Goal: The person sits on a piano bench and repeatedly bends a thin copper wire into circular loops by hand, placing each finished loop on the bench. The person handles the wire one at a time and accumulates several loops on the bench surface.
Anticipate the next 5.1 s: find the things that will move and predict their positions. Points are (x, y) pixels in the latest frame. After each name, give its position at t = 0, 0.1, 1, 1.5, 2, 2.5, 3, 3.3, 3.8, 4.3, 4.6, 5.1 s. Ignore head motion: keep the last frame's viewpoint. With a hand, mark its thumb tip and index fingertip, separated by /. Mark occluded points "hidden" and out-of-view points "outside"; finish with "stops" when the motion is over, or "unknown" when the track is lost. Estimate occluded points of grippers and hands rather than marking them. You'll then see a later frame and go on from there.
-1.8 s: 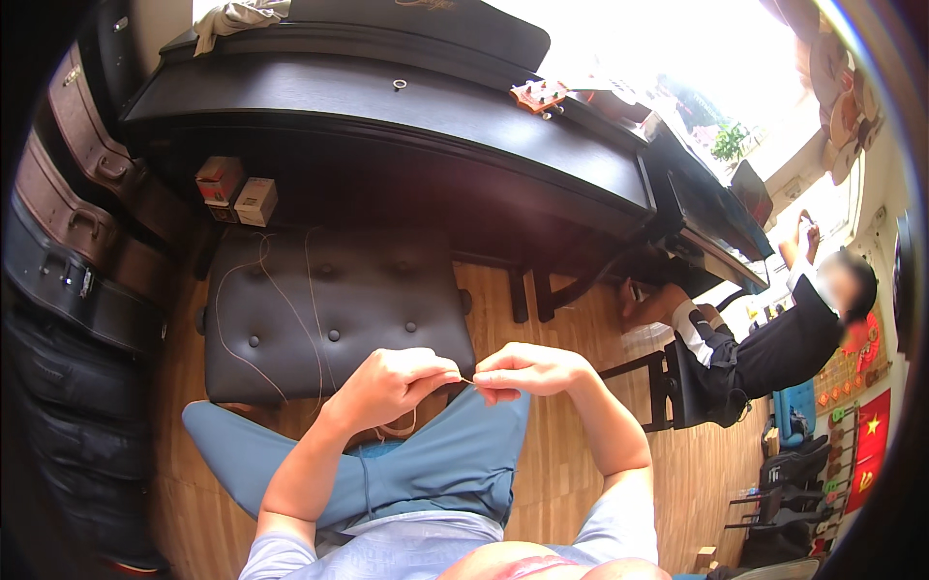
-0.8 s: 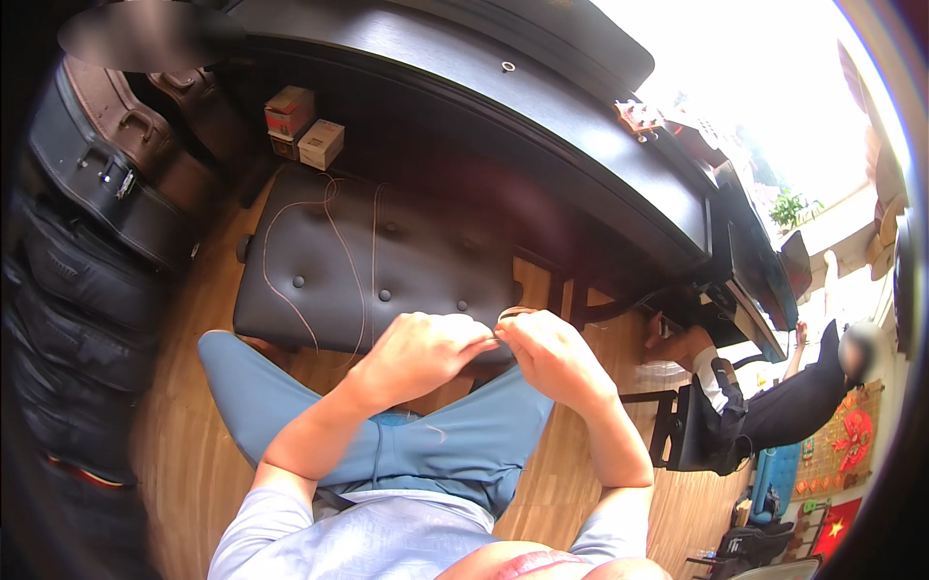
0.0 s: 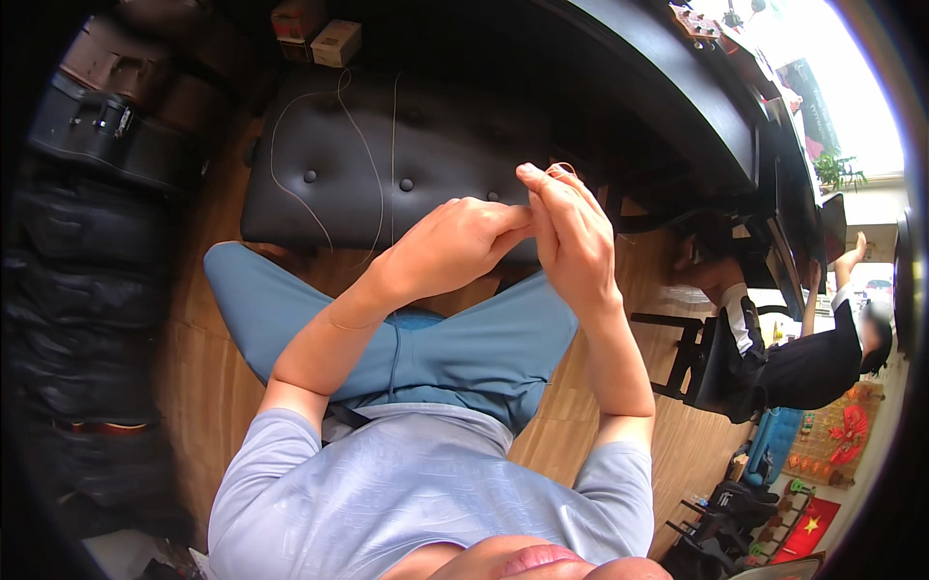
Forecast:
thin copper wire: (562, 168) (556, 169) (498, 182) (476, 175) (462, 157) (467, 156) (454, 147) (469, 157) (476, 165) (469, 149) (479, 156) (475, 169)
left hand: (525, 230)/(527, 223) (523, 232)/(520, 225) (482, 146)/(485, 164) (478, 140)/(476, 173) (459, 128)/(455, 152) (464, 126)/(459, 152) (483, 140)/(475, 151) (477, 139)/(479, 151) (478, 146)/(477, 162) (468, 134)/(462, 141) (466, 136)/(466, 154) (471, 152)/(474, 166)
right hand: (534, 196)/(532, 180) (532, 194)/(530, 181) (498, 156)/(492, 156) (493, 161)/(485, 158) (494, 176)/(483, 169) (480, 183)/(484, 172) (469, 171)/(477, 163) (481, 159)/(496, 144) (502, 152)/(510, 120) (491, 168)/(493, 153) (525, 155)/(497, 159) (487, 179)/(489, 172)

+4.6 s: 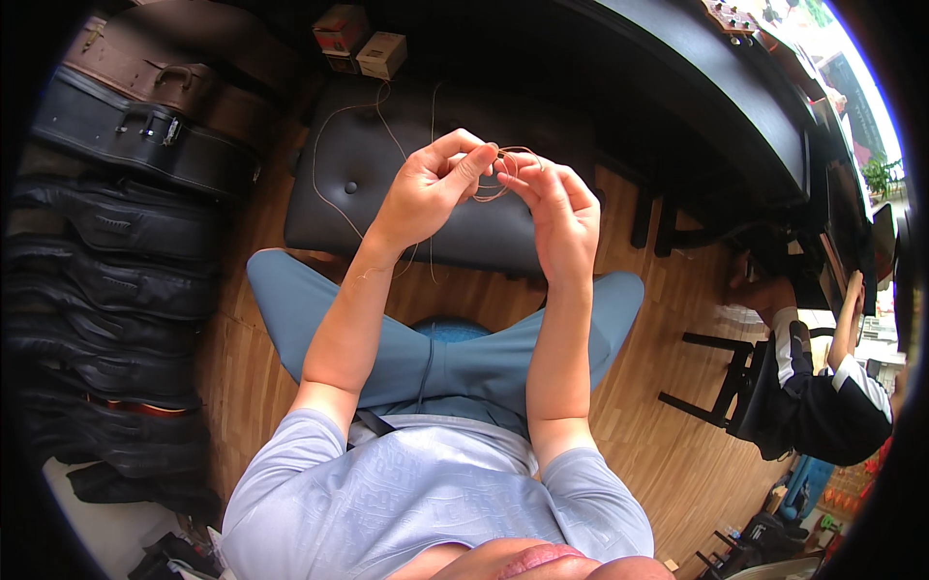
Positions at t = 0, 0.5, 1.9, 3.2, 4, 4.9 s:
thin copper wire: (501, 170) (496, 183) (484, 196) (482, 188) (482, 186) (478, 125)
left hand: (487, 150)/(488, 168) (489, 167)/(496, 180) (486, 161)/(488, 170) (491, 160)/(491, 165) (487, 153)/(486, 162) (437, 116)/(460, 131)
right hand: (549, 168)/(520, 173) (510, 194)/(512, 186) (516, 203)/(501, 195) (503, 182)/(507, 173) (498, 185)/(491, 179) (485, 194)/(507, 151)

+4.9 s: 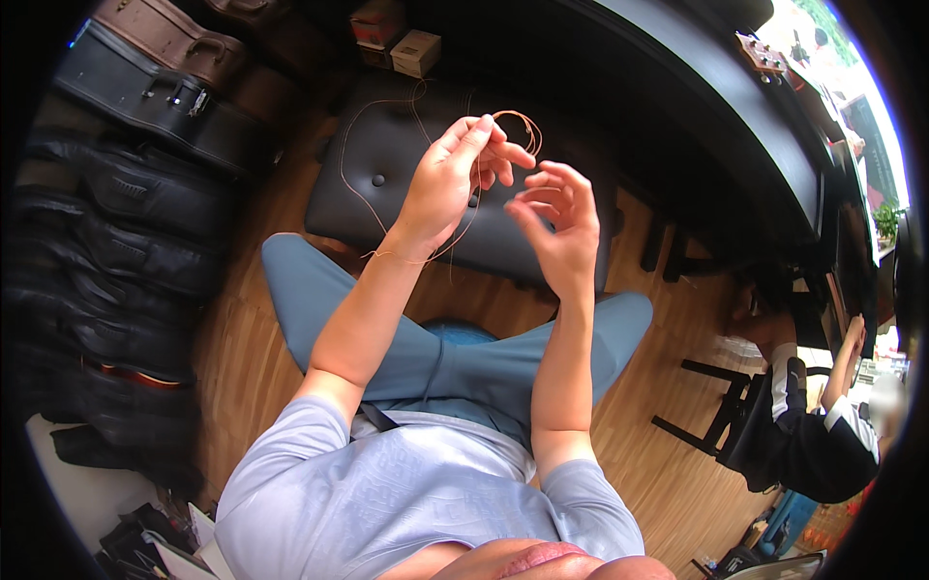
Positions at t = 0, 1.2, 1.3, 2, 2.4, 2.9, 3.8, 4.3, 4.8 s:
thin copper wire: (518, 133) (478, 113) (476, 112) (517, 167) (515, 168) (511, 164) (505, 211) (504, 191) (527, 176)
left hand: (479, 119)/(500, 137) (439, 98)/(463, 114) (438, 98)/(463, 115) (501, 142)/(503, 166) (497, 140)/(501, 164) (495, 138)/(503, 154) (512, 172)/(516, 186) (501, 169)/(507, 181) (514, 160)/(517, 175)
right hand: (516, 201)/(542, 162) (497, 211)/(488, 201) (508, 203)/(498, 191) (494, 211)/(544, 149) (508, 198)/(514, 181) (611, 192)/(601, 172) (515, 198)/(518, 180) (532, 186)/(538, 165) (536, 184)/(526, 169)

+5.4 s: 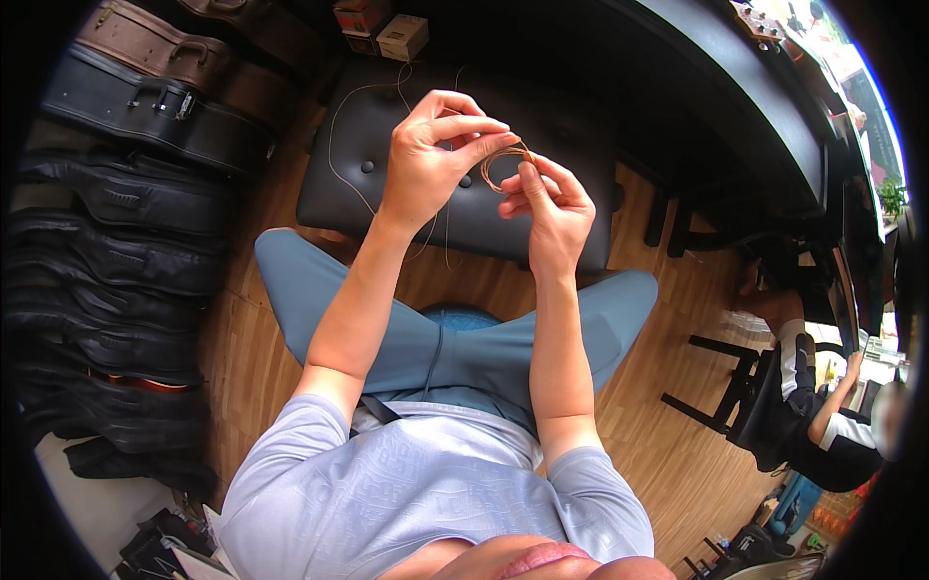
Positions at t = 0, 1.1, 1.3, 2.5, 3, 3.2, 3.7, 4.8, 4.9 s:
thin copper wire: (505, 165) (515, 165) (520, 161) (517, 160) (513, 160) (521, 162) (528, 156) (557, 162) (569, 161)
left hand: (504, 142)/(502, 124) (498, 144)/(505, 129) (511, 155)/(519, 141) (506, 155)/(510, 139) (504, 147)/(505, 141) (511, 154)/(512, 148) (505, 144)/(509, 135) (462, 171)/(456, 160) (468, 174)/(462, 165)
right hand: (526, 168)/(524, 152) (539, 162)/(542, 163) (540, 161)/(541, 167) (546, 161)/(537, 168) (533, 170)/(530, 161) (539, 166)/(542, 156) (548, 162)/(548, 148) (566, 174)/(575, 168) (576, 173)/(585, 168)

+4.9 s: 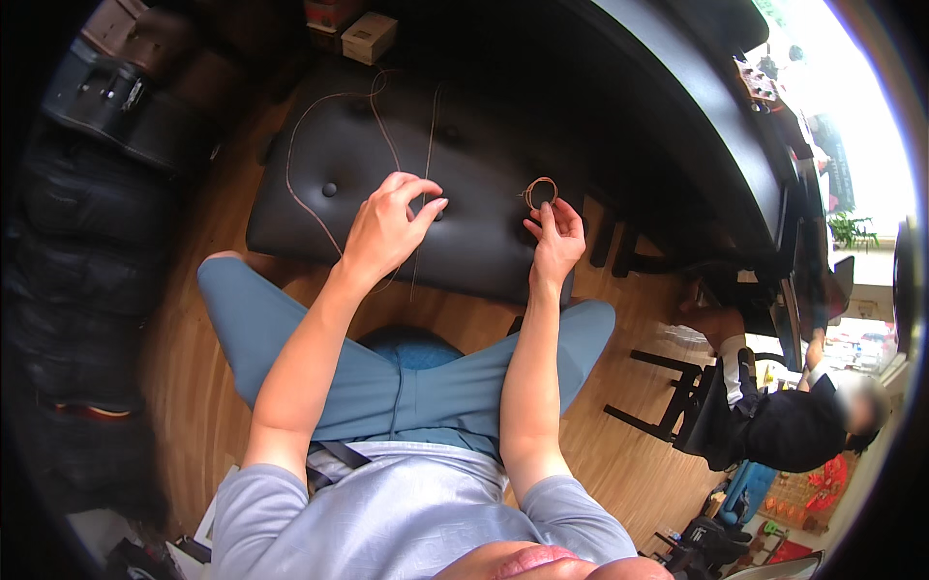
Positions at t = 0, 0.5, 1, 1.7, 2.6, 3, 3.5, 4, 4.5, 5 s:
thin copper wire: (430, 157) (445, 179) (476, 188) (486, 207) (557, 100) (575, 168) (521, 183) (391, 293) (480, 305) (538, 219)
left hand: (439, 205)/(431, 192) (446, 213)/(440, 192) (475, 290)/(478, 279) (467, 257)/(463, 251) (426, 224)/(415, 189) (429, 196)/(417, 156) (380, 179)/(429, 163) (27, 272)/(37, 291) (202, 362)/(214, 377) (455, 363)/(430, 356)
right hand: (546, 205)/(553, 199) (556, 186)/(564, 185) (482, 124)/(480, 107) (494, 121)/(483, 119) (573, 127)/(549, 115) (571, 223)/(541, 205) (541, 261)/(519, 252) (552, 303)/(547, 303) (677, 314)/(652, 334) (662, 324)/(655, 346)

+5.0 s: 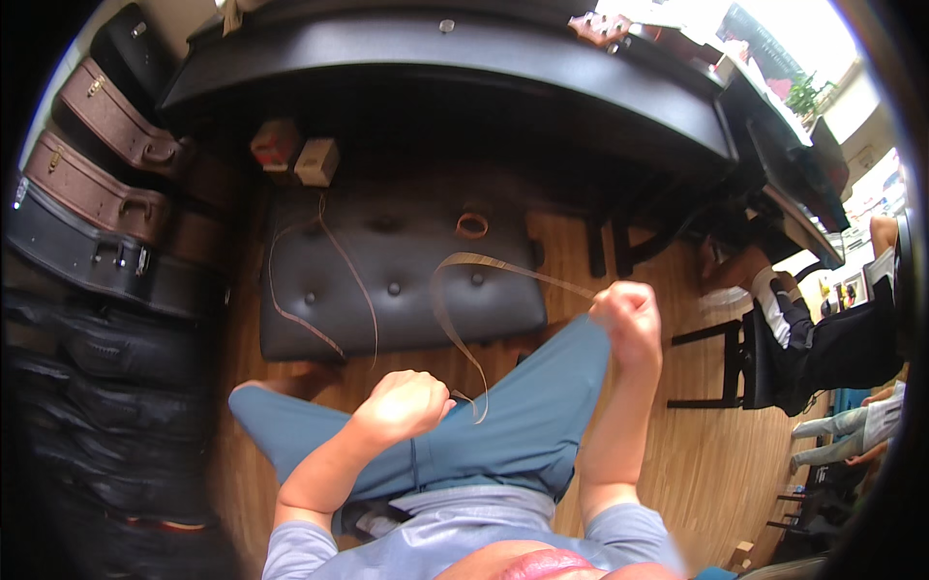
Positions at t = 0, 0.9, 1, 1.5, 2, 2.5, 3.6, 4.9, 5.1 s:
thin copper wire: (453, 264) (534, 277) (523, 270) (492, 300) (563, 344) (516, 274) (514, 286) (462, 300) (460, 296)
left hand: (450, 408)/(427, 409) (500, 320)/(506, 309) (500, 329)/(505, 322) (517, 357)/(528, 350) (521, 339)/(536, 349) (519, 342)/(533, 344) (510, 344)/(503, 336) (451, 279)/(460, 288) (440, 270)/(450, 296)
right hand: (608, 300)/(623, 324) (553, 308)/(525, 329) (497, 308)/(481, 304) (497, 360)/(480, 346) (599, 352)/(599, 382) (491, 315)/(490, 308) (504, 318)/(508, 318) (474, 311)/(473, 302) (469, 306)/(468, 294)

